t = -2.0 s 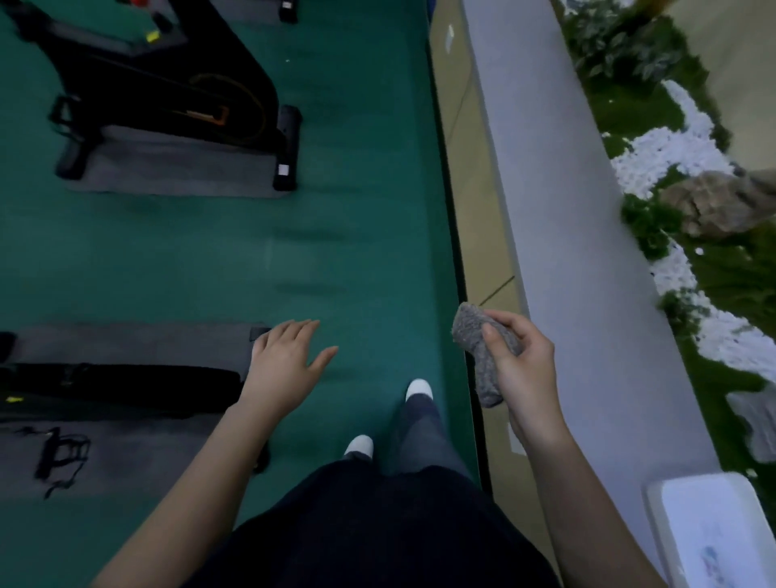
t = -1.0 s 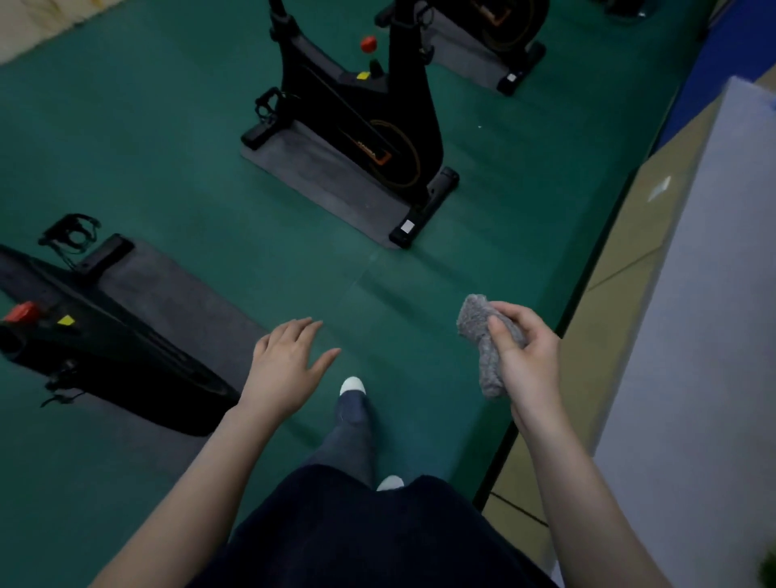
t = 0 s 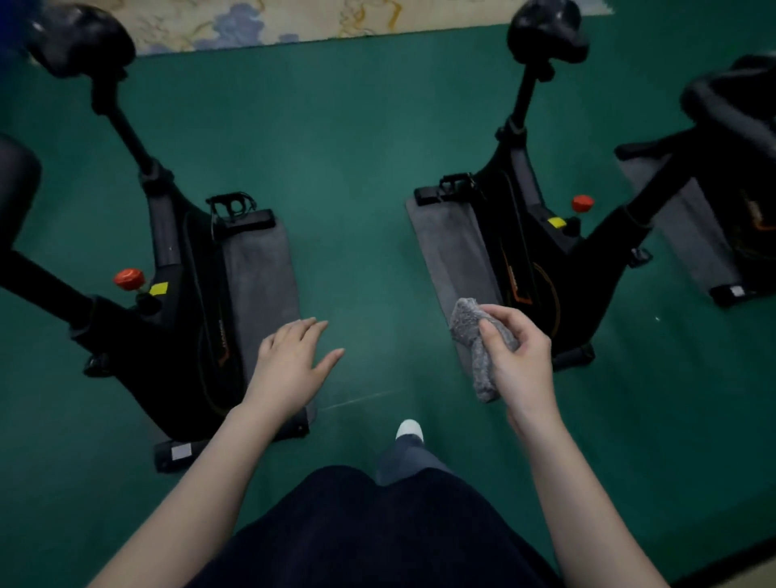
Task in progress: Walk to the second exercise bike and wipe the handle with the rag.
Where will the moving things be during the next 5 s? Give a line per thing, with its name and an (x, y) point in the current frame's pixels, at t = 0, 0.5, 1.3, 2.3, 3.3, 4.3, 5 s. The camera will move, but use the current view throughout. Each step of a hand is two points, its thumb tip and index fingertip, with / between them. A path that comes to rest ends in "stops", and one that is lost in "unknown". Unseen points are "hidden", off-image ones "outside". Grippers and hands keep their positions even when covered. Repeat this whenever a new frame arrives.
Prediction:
gray rag: (475, 342) (482, 245) (319, 98) (191, 73) outside outside outside
left hand: (340, 346)/(323, 315) (350, 284)/(325, 264) (258, 176)/(230, 178) (219, 181)/(195, 213) (64, 248)/(53, 322) outside outside
right hand: (481, 322)/(475, 311) (481, 229)/(475, 218) (312, 88)/(303, 82) (177, 74)/(168, 71) outside outside outside

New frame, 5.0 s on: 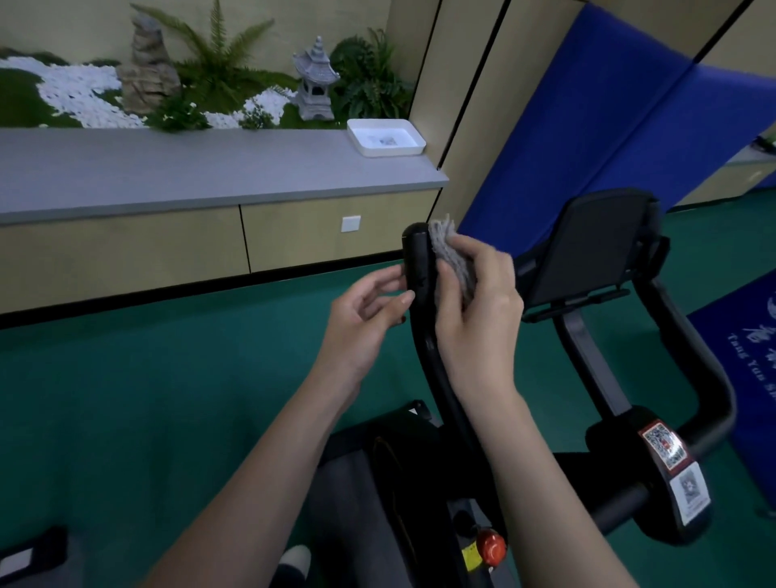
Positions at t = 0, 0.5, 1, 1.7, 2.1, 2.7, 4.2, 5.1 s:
gray rag: (452, 257) (422, 278) (388, 269) (385, 326) (405, 239) (437, 233) (454, 327) (445, 366)
left hand: (409, 296)/(411, 267) (417, 323)/(415, 294) (425, 332)/(421, 319) (428, 343)/(426, 332) (426, 337)/(423, 324) (427, 339)/(420, 323) (413, 326)/(415, 323) (458, 270)/(451, 258)
right hand: (448, 266)/(450, 244) (424, 301)/(414, 290) (399, 292)/(387, 288) (391, 330)/(380, 320) (419, 251)/(402, 231) (446, 218)/(425, 211) (451, 342)/(443, 317) (450, 386)/(433, 368)

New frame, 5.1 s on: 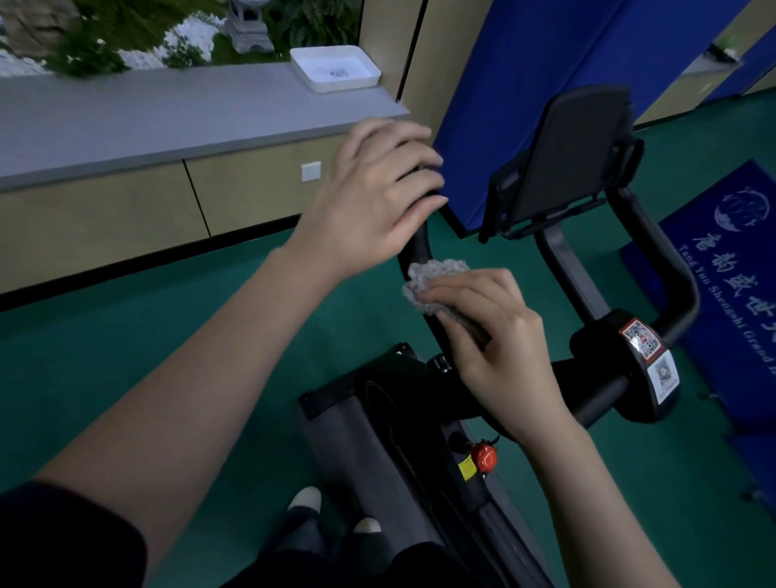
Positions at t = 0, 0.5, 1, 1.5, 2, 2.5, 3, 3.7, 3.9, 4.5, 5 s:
gray rag: (436, 289) (455, 276) (468, 297) (444, 307) (443, 319) (481, 288) (464, 306) (436, 291) (453, 306) (482, 326) (456, 316)
left hand: (440, 186)/(431, 176) (435, 186)/(418, 195) (430, 184)/(416, 196) (431, 184)/(414, 194) (433, 184)/(417, 196) (431, 185)/(418, 196) (428, 184)/(416, 193) (441, 197)/(417, 194) (442, 207)/(413, 200) (439, 202)/(418, 202) (436, 202)/(423, 196)
right hand: (443, 307)/(425, 292) (456, 257)/(439, 248) (459, 298)/(453, 290) (442, 332)/(435, 327) (437, 346)/(431, 338) (482, 270)/(470, 259) (450, 279)/(424, 284) (457, 294)/(439, 285) (474, 320)/(456, 311) (480, 335)/(484, 312) (441, 321)/(456, 320)

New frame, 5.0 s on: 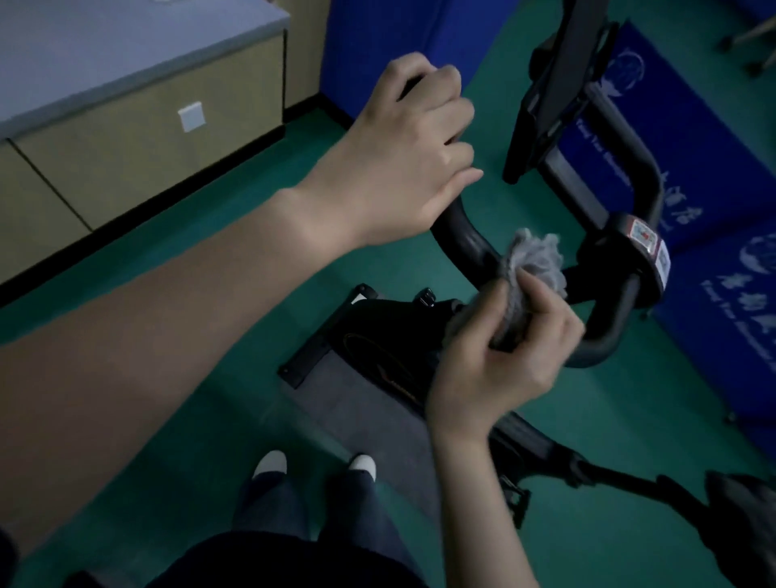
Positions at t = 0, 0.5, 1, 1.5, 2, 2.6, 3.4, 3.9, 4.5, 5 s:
gray rag: (524, 276) (474, 266) (532, 305) (555, 300) (528, 267) (590, 311) (615, 300) (630, 293) (641, 312) (623, 324)
left hand: (478, 152)/(439, 142) (474, 137)/(455, 138) (479, 145)/(450, 143) (500, 221)/(466, 218) (493, 215)/(464, 221) (561, 285)/(527, 279) (557, 280)/(519, 294) (553, 279)/(518, 297) stops
right hand: (510, 286)/(521, 279) (462, 281)/(480, 267) (522, 312)/(542, 303) (538, 318)/(553, 299) (534, 254)/(514, 249) (566, 310)/(567, 328) (629, 307)/(622, 290) (640, 305)/(639, 289) (641, 324)/(656, 311) (625, 331)/(625, 321)

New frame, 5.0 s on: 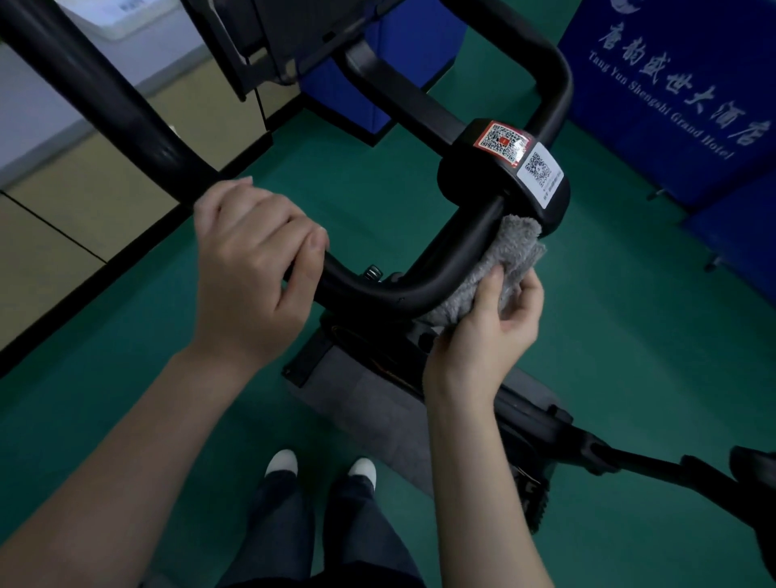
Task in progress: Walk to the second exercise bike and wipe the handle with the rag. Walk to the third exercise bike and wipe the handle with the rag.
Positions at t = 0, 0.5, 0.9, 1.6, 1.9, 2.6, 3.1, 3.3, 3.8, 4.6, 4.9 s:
gray rag: (497, 263) (395, 331) (345, 350) (423, 302) (426, 273) (399, 256) (480, 196) (487, 228) (347, 252) outside hidden
left hand: (304, 211)/(308, 244) (304, 212)/(307, 244) (306, 215)/(307, 243) (315, 221)/(311, 245) (313, 218)/(309, 245) (307, 215)/(307, 241) (304, 215)/(306, 246) (315, 221)/(313, 239) (198, 309)/(208, 283) outside outside
right hand: (496, 271)/(504, 260) (409, 310)/(412, 296) (366, 330)/(365, 317) (411, 317)/(429, 299) (420, 277)/(426, 254) (405, 252)/(382, 253) (494, 215)/(485, 196) (496, 235)/(489, 213) (357, 249)/(336, 224) outside unknown

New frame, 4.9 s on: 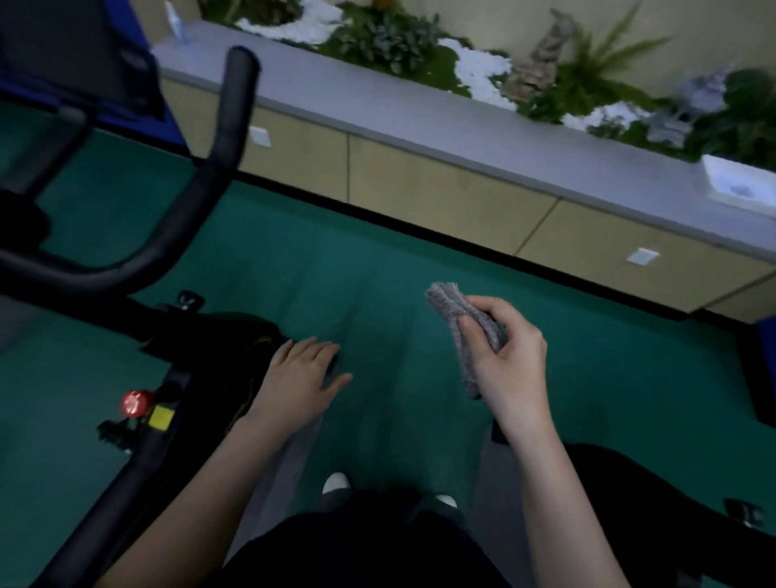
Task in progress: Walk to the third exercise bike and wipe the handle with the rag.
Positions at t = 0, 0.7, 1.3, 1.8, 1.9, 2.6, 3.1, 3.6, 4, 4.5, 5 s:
gray rag: (461, 324) (290, 303) (191, 280) (15, 251) (20, 252) (9, 240) outside (22, 247) (67, 250) (46, 246) (49, 256)
left hand: (350, 370)/(338, 337) (206, 401)/(175, 381) (113, 382)/(75, 366) outside outside outside outside outside outside outside outside
right hand: (461, 317)/(458, 301) (287, 298)/(269, 286) (189, 276)/(162, 262) (22, 246)/(2, 226) (24, 254)/(13, 231) (25, 264)/(2, 245) (2, 269)/outside (8, 231)/(2, 224) (36, 233)/(25, 236) (19, 239)/(32, 243) (43, 264)/(51, 251)

